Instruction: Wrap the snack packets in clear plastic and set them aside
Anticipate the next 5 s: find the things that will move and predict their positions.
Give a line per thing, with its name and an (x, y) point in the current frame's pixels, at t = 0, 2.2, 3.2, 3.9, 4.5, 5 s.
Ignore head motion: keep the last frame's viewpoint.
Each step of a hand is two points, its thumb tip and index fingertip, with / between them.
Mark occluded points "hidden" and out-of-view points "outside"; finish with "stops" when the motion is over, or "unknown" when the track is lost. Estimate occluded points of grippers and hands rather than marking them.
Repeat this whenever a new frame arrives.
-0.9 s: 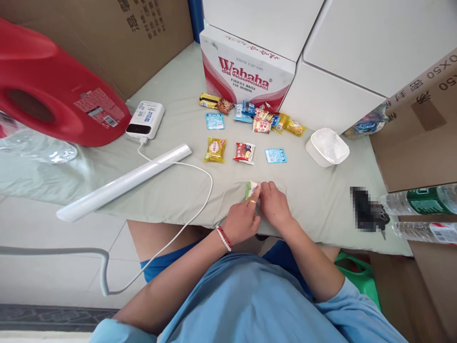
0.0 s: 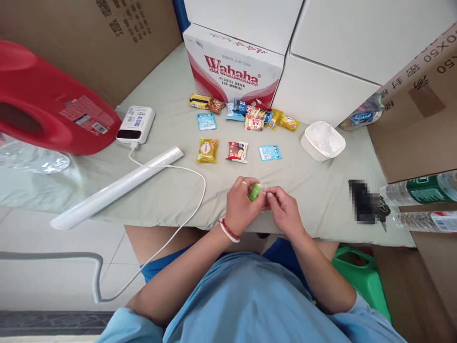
green snack packet in clear wrap: (256, 193) (361, 128) stops
clear plastic sheet: hidden hidden (255, 190) (255, 195) (261, 197) (266, 205)
left hand: (262, 192)/(260, 187) (232, 206)/(240, 198) (250, 186)/(254, 199) (257, 196)/(253, 200) (254, 198)/(252, 205) (244, 201)/(242, 208)
right hand: (268, 193)/(264, 194) (370, 131)/(369, 128) (265, 202)/(259, 201) (260, 205)/(257, 203) (272, 198)/(271, 201) (286, 196)/(286, 200)

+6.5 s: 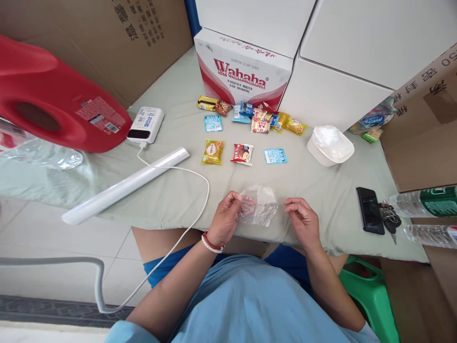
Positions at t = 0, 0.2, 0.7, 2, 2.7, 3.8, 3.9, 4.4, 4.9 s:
clear plastic sheet: (260, 206) (259, 205) (253, 199) (262, 210) (269, 198) (269, 196) (264, 197) (261, 201) (257, 195)
left hand: (245, 197)/(240, 202) (247, 198)/(243, 203) (235, 193)/(231, 199) (232, 192)/(231, 202) (240, 186)/(231, 173) (243, 181)/(245, 188) (238, 178)/(241, 186) (250, 186)/(247, 191) (219, 177)/(221, 184)
right hand: (291, 209)/(285, 214) (270, 213)/(268, 208) (276, 209)/(277, 209) (285, 217)/(276, 200) (299, 201)/(299, 193) (252, 181)/(249, 183) (258, 187)/(254, 187) (260, 187)/(256, 186) (282, 209)/(275, 210)

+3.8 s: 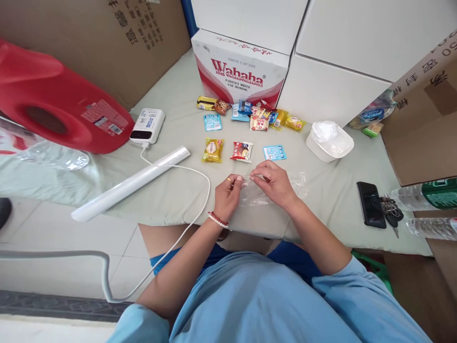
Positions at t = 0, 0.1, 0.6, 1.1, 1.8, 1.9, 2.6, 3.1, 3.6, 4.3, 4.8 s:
clear plastic sheet: (268, 191) (263, 191) (260, 195) (256, 189) (267, 200) (268, 200) (264, 199) stops
red and cream snack packet: (259, 123) (259, 123) (259, 123) (259, 123) (259, 123) (259, 123) (259, 123) (259, 123) (265, 156) (263, 195) (263, 195)
red and cream snack packet: (258, 112) (258, 112) (258, 112) (258, 112) (258, 112) (258, 112) (258, 112) (258, 112) (258, 112) (254, 110) (268, 184)
left hand: (242, 176)/(244, 184) (238, 174)/(241, 182) (249, 181)/(247, 187) (219, 173)/(221, 180) (258, 178)/(250, 170) (252, 172)/(250, 174) (246, 189)/(247, 180) (244, 196)/(245, 179) stops
right hand: (250, 177)/(248, 178) (257, 181)/(253, 182) (258, 182)/(255, 182) (281, 203)/(274, 204) (283, 179)/(285, 174) (289, 175)/(290, 176) (289, 190)/(288, 174) (270, 130)/(270, 120) (269, 164)/(258, 154) (255, 111)/(254, 110) (273, 184)/(274, 188)

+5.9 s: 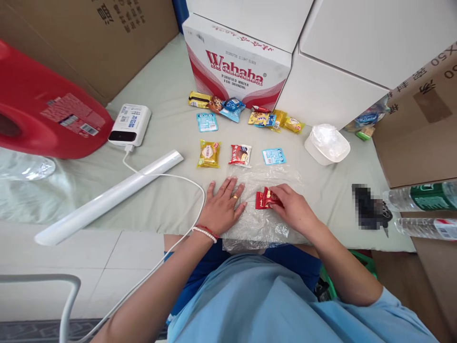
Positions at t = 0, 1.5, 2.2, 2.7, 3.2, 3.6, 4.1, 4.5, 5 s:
clear plastic sheet: (263, 212) (266, 201) (265, 193) (260, 196) (265, 204) (264, 202) (277, 202) (275, 202) (253, 198)
red and cream snack packet: (263, 202) (263, 202) (263, 202) (267, 201) (255, 203) (255, 202) (266, 200) (264, 200) (253, 198)
red and cream snack packet: (270, 197) (267, 201) (267, 201) (267, 199) (255, 201) (255, 200) (266, 198) (264, 198) (253, 196)
left hand: (245, 203)/(244, 185) (234, 226)/(239, 226) (249, 206)/(255, 196) (262, 206)/(263, 201) (228, 206)/(235, 205) (242, 203)/(241, 204) (264, 213)/(269, 200) (263, 216)/(272, 205) (250, 203)/(247, 196)
right hand: (272, 203)/(268, 189) (301, 229)/(292, 229) (286, 176)/(283, 166) (267, 185)/(265, 186) (263, 218)/(253, 212) (259, 215)/(249, 208) (291, 199)/(292, 188) (285, 194)/(289, 197) (262, 195)/(255, 194)

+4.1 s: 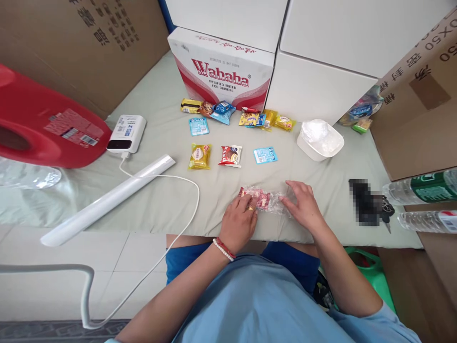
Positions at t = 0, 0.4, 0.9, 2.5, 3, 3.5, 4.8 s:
clear plastic sheet: (268, 200) (264, 200) (240, 197) hidden (354, 126) hidden (355, 134)
red and cream snack packet: (256, 199) (254, 199) (241, 197) hidden (353, 127) hidden (355, 134)
red and cream snack packet: (256, 197) (254, 197) (241, 195) hidden (353, 126) hidden (355, 133)
left hand: (255, 212)/(259, 199) (254, 215)/(263, 203) (240, 203)/(237, 196) (231, 210)/(239, 204) (232, 207)/(239, 203) (232, 208)/(239, 205) (232, 210)/(238, 207)
right hand: (281, 197)/(283, 186) (272, 191)/(276, 195) (251, 194)/(244, 193) unknown

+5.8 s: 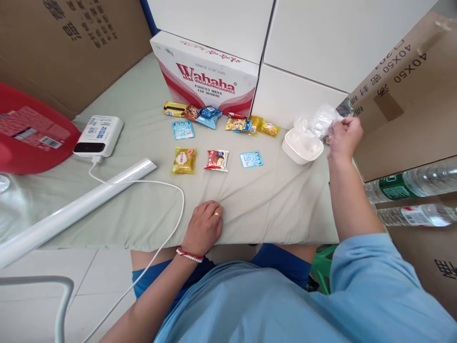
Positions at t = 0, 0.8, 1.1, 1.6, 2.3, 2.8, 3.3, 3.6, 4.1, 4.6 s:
clear plastic sheet: (325, 120) (257, 212) (256, 213) (250, 217) (244, 217) (246, 209) (241, 213) (243, 209) (245, 213) (259, 211)
left hand: (217, 216)/(226, 211) (259, 222)/(252, 224) (252, 221)/(251, 224) (243, 213)/(241, 219) (227, 207)/(221, 212) (228, 208)/(222, 212) (234, 217)/(227, 218) (220, 210)/(212, 211) (202, 204)/(187, 199) (248, 206)/(233, 194)
right hand: (328, 123)/(331, 125) (266, 207)/(267, 203) (259, 216)/(259, 217) (256, 218)/(259, 220) (257, 230)/(257, 210) (264, 209)/(267, 199) (248, 212)/(246, 213) (274, 206)/(275, 208) (290, 202)/(293, 205) (291, 204)/(292, 207)

